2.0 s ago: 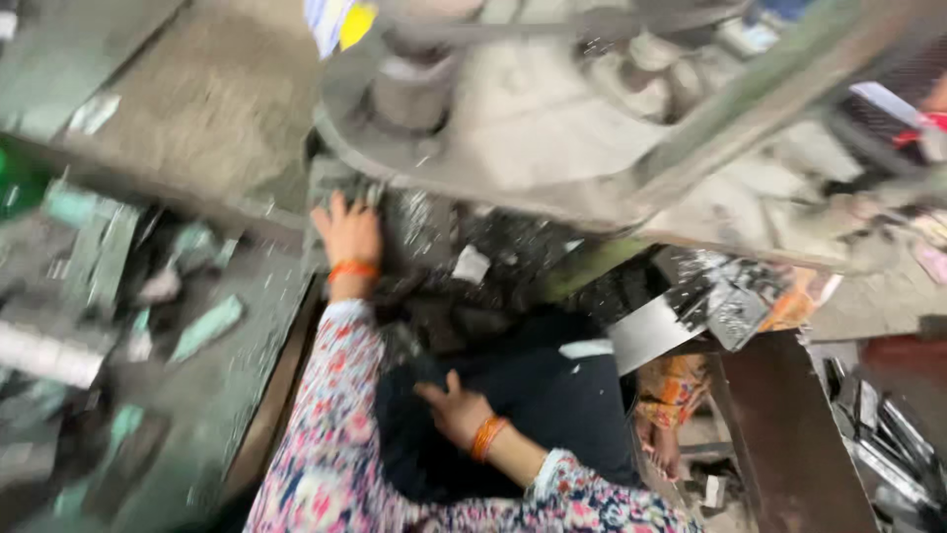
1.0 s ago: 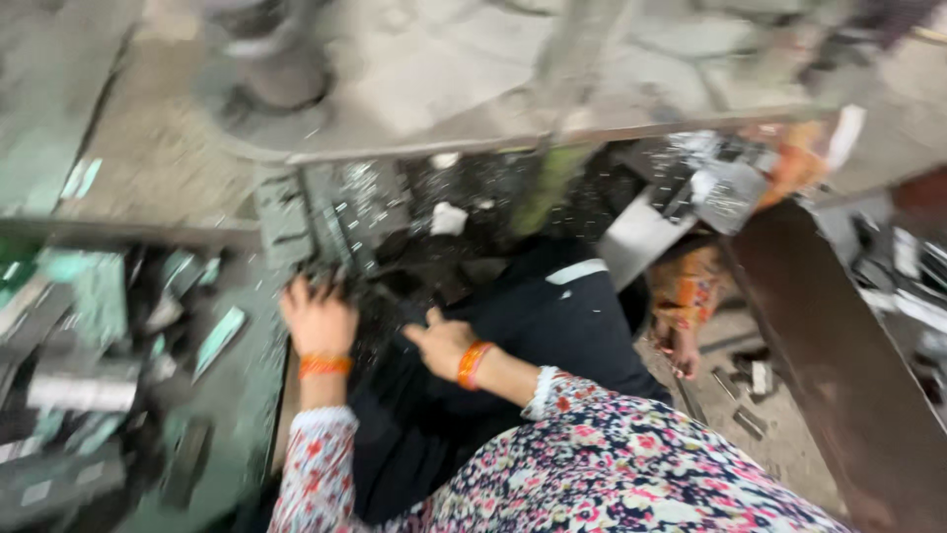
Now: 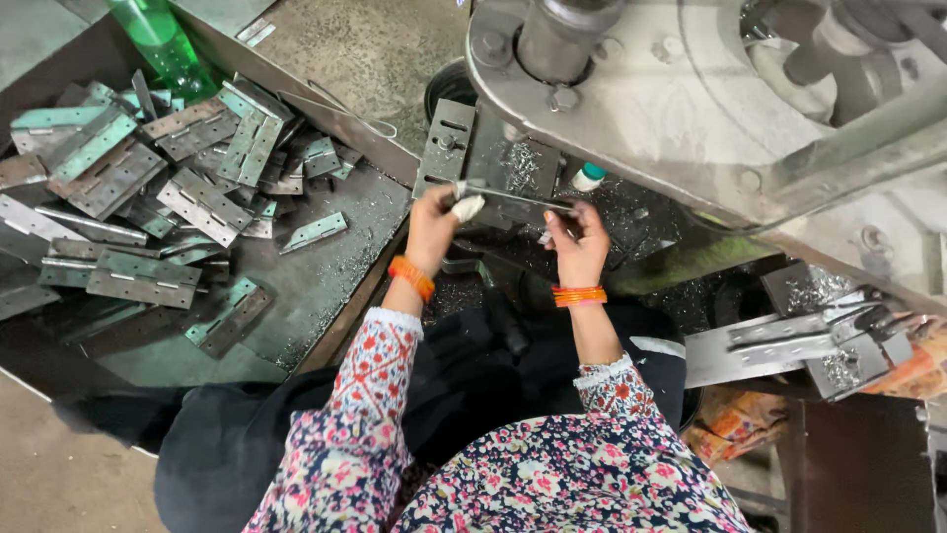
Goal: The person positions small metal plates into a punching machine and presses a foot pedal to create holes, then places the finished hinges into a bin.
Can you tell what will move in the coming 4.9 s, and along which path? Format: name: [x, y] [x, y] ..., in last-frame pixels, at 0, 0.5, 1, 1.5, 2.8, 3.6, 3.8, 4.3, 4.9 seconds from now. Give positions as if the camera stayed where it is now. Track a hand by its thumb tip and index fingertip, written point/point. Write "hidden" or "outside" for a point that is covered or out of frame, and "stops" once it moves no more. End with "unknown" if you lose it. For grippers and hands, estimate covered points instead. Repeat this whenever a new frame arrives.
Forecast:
small steel hinge: [511, 201] [488, 187] [481, 173] [481, 162] [473, 137] [483, 130] stops
small greenish steel hinge: [314, 232] [314, 232] [314, 232] [314, 232] [314, 232] [314, 232] [327, 237] [327, 235] [472, 184]
bent metal lever with black grip: [506, 323] [506, 323] [483, 324] [478, 326] [479, 318] [469, 294] [471, 297] [478, 297] [483, 298]
left hand: [473, 208]/[459, 192] [472, 246]/[469, 213] [465, 219]/[468, 196] [469, 203]/[470, 177] [453, 188]/[454, 160] [315, 253]/[316, 226] [320, 251]/[320, 231] [337, 246]/[314, 231] [482, 246]/[486, 210]
right hand: [545, 219]/[555, 206] [489, 254]/[484, 219] [479, 343]/[477, 311] [477, 348]/[476, 319] [481, 334]/[485, 304] [486, 305]/[485, 283] [485, 303]/[485, 282] [481, 305]/[483, 283] [477, 310]/[487, 289]

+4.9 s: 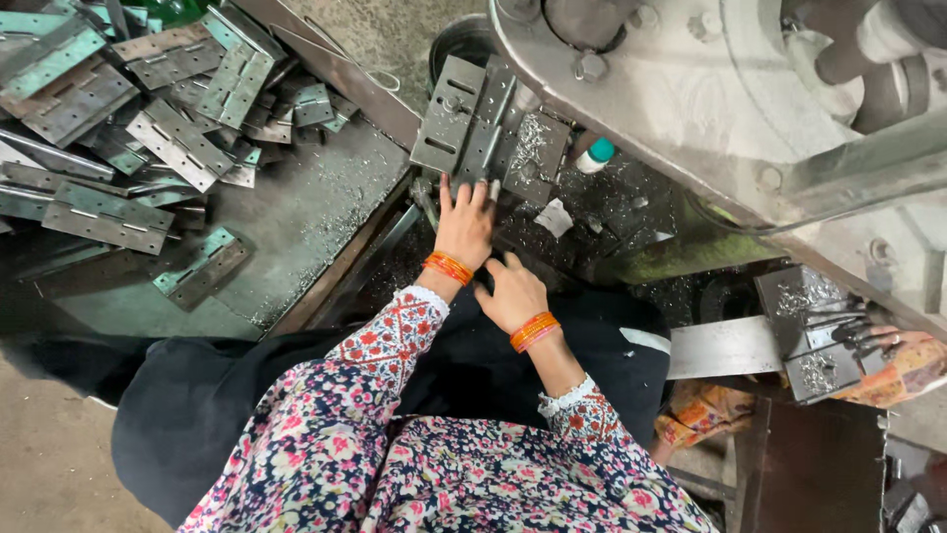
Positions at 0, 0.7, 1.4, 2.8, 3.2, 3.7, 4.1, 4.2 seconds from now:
small greenish steel hinge: [484, 155] [474, 158] [473, 153] [480, 136] [484, 123] [489, 106] [495, 86] [495, 84]
bent metal lever with black grip: [487, 275] [483, 277] [482, 277] [483, 315] [488, 284] [490, 286] [479, 309] [481, 303]
left hand: [486, 222]/[494, 184] [477, 218]/[488, 195] [464, 197]/[470, 185] [481, 173]/[480, 162] [484, 161]/[483, 151] [490, 144]/[490, 134] [493, 125]/[493, 114] [491, 125]/[492, 116]
right hand: [475, 286]/[486, 266] [472, 293]/[482, 262] [473, 302]/[491, 248] [471, 326]/[473, 301] [481, 302]/[485, 276] [482, 304]/[485, 274] [471, 325]/[472, 303] [470, 325]/[471, 303]

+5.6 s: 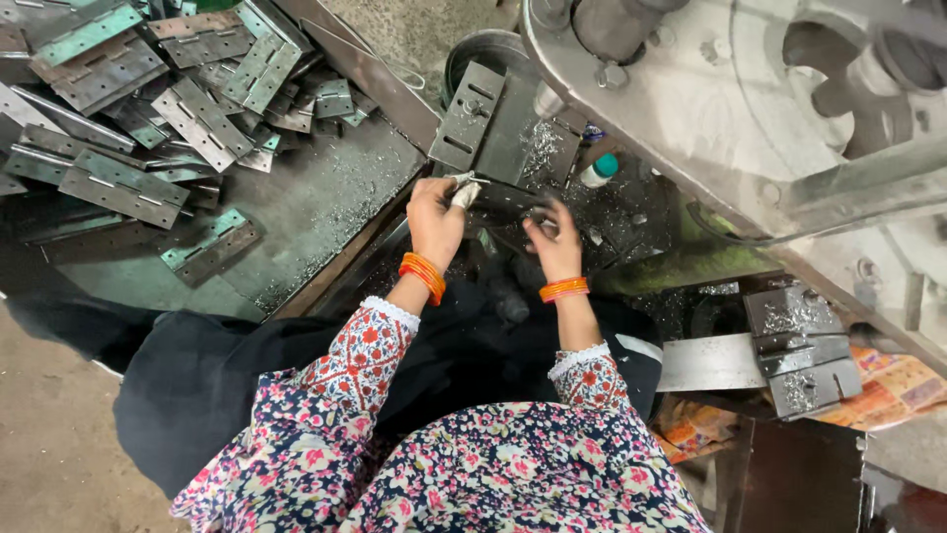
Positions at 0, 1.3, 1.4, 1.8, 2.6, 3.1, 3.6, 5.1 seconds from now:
small greenish steel hinge: [503, 197] [503, 152] [502, 147] [505, 129] [510, 108] [511, 98] [516, 97] [511, 118]
bent metal lever with black grip: [506, 298] [479, 301] [485, 291] [474, 298] [484, 282] [484, 283] [479, 300] [485, 276]
left hand: [465, 196]/[461, 180] [474, 192]/[479, 171] [477, 182]/[481, 164] [480, 174]/[482, 156] [492, 155]/[494, 135] [495, 145]/[495, 127] [495, 148]/[495, 132] [486, 164]/[494, 142]
right hand: [527, 222]/[543, 202] [468, 323]/[475, 293] [473, 309]/[480, 278] [463, 314]/[466, 289] [475, 299]/[482, 274] [475, 297]/[480, 272] [468, 310]/[471, 291] [474, 288]/[483, 265]

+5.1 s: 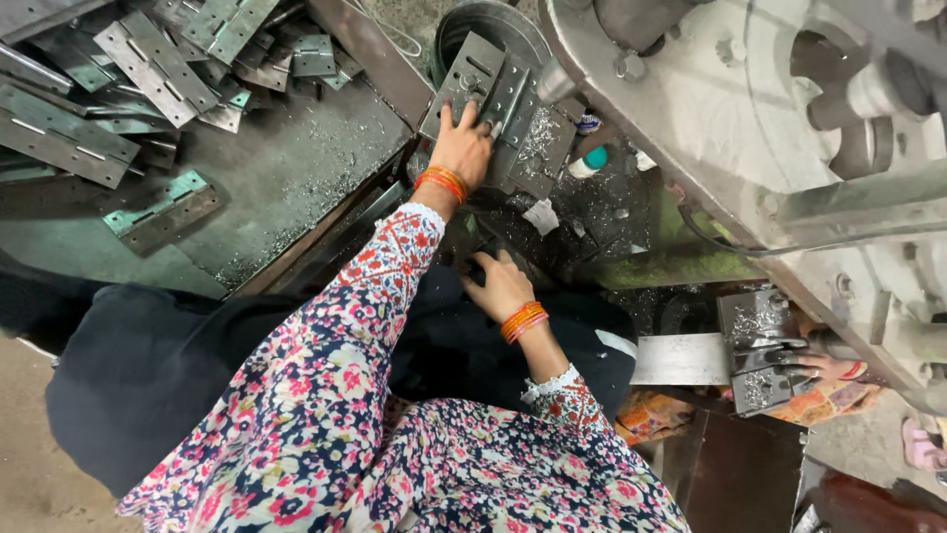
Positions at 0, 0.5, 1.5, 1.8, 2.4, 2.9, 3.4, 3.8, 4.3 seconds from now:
green and brown steel hinge: [163, 212] [163, 212] [172, 202] [187, 215] [280, 200] [297, 204] [301, 196] [362, 145] [562, 200]
bent metal lever with black grip: [475, 269] [466, 291] [487, 254] [483, 255] [482, 255] [484, 255] [481, 254] [479, 250] [480, 245]
left hand: [482, 152]/[491, 129] [482, 148]/[489, 131] [209, 185]/[192, 178] [220, 180]/[214, 173] [290, 211]/[262, 169] [276, 204]/[261, 173] [279, 180]/[256, 155] [338, 132]/[306, 95] [457, 160]/[493, 120]
right hand: [463, 281]/[473, 257] [452, 304]/[456, 285] [473, 262]/[477, 241] [469, 260]/[473, 241] [471, 261]/[474, 240] [472, 262]/[477, 242] [472, 267]/[476, 248] [470, 261]/[474, 245] [474, 258]/[476, 239]

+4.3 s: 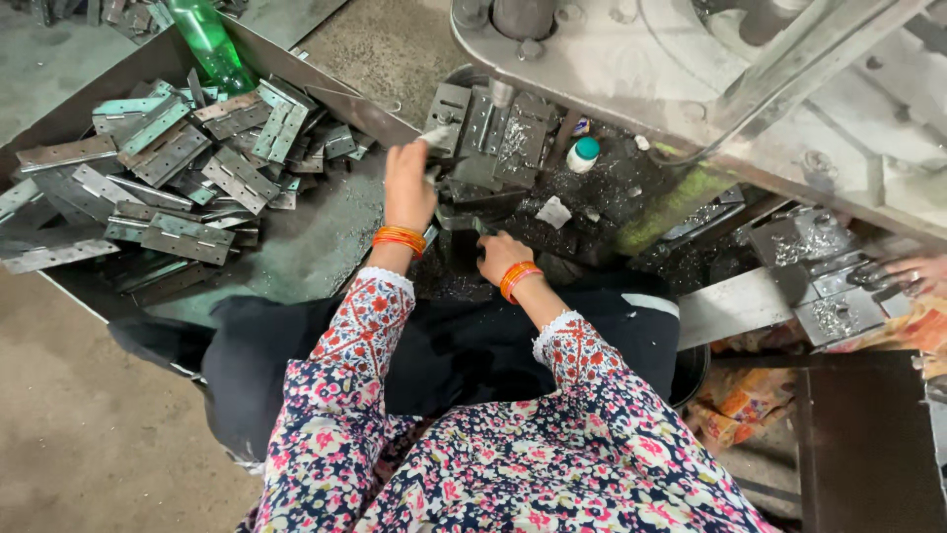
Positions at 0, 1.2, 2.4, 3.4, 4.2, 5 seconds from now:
green and brown steel hinge: [438, 145] [446, 166] [457, 155] [459, 133] [459, 126] [461, 107]
bent metal lever with black grip: [484, 249] [486, 270] [482, 262] [485, 304] [486, 283] [486, 262]
left hand: [429, 175]/[442, 135] [484, 229]/[492, 208] [468, 219]/[472, 199] [464, 198]/[469, 181] [469, 173]/[469, 163] [473, 158]/[475, 143]
right hand: [480, 260]/[481, 245] [476, 279]/[484, 256] [474, 276]/[478, 253] [475, 319]/[478, 295] [475, 293]/[480, 271] [476, 276]/[481, 254]

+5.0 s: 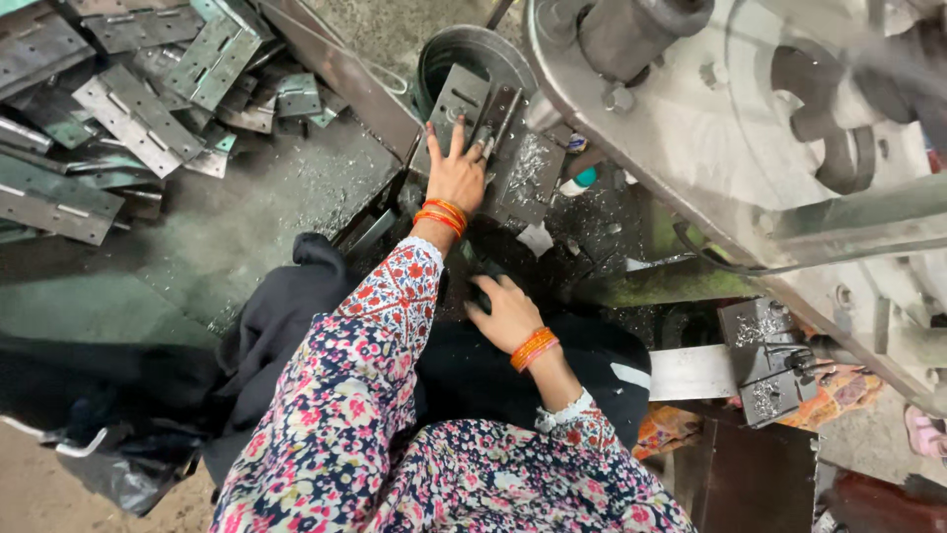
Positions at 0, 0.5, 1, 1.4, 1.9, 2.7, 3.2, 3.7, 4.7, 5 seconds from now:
green and brown steel hinge: [499, 123] [504, 119] [482, 161] [478, 189] [461, 173] [482, 193] [481, 163] [482, 165] [475, 163] [496, 166]
bent metal lever with black grip: [479, 293] [466, 327] [473, 300] [472, 301] [472, 300] [492, 287] [490, 291] [489, 295] [474, 287] [475, 310]
left hand: [482, 168]/[484, 148] [485, 160]/[486, 139] [459, 213]/[463, 193] [457, 222]/[461, 199] [432, 177]/[422, 170] [448, 182]/[451, 141] [462, 210]/[466, 194] [464, 205]/[462, 195] [456, 200]/[462, 180] [474, 198]/[472, 182]
right hand: [469, 310]/[475, 283] [453, 344]/[460, 315] [462, 319]/[466, 289] [458, 317]/[464, 291] [460, 314]/[466, 285] [509, 233]/[508, 209] [516, 217]/[500, 218] [481, 293]/[483, 262] [466, 305]/[473, 259] [467, 331]/[479, 282]

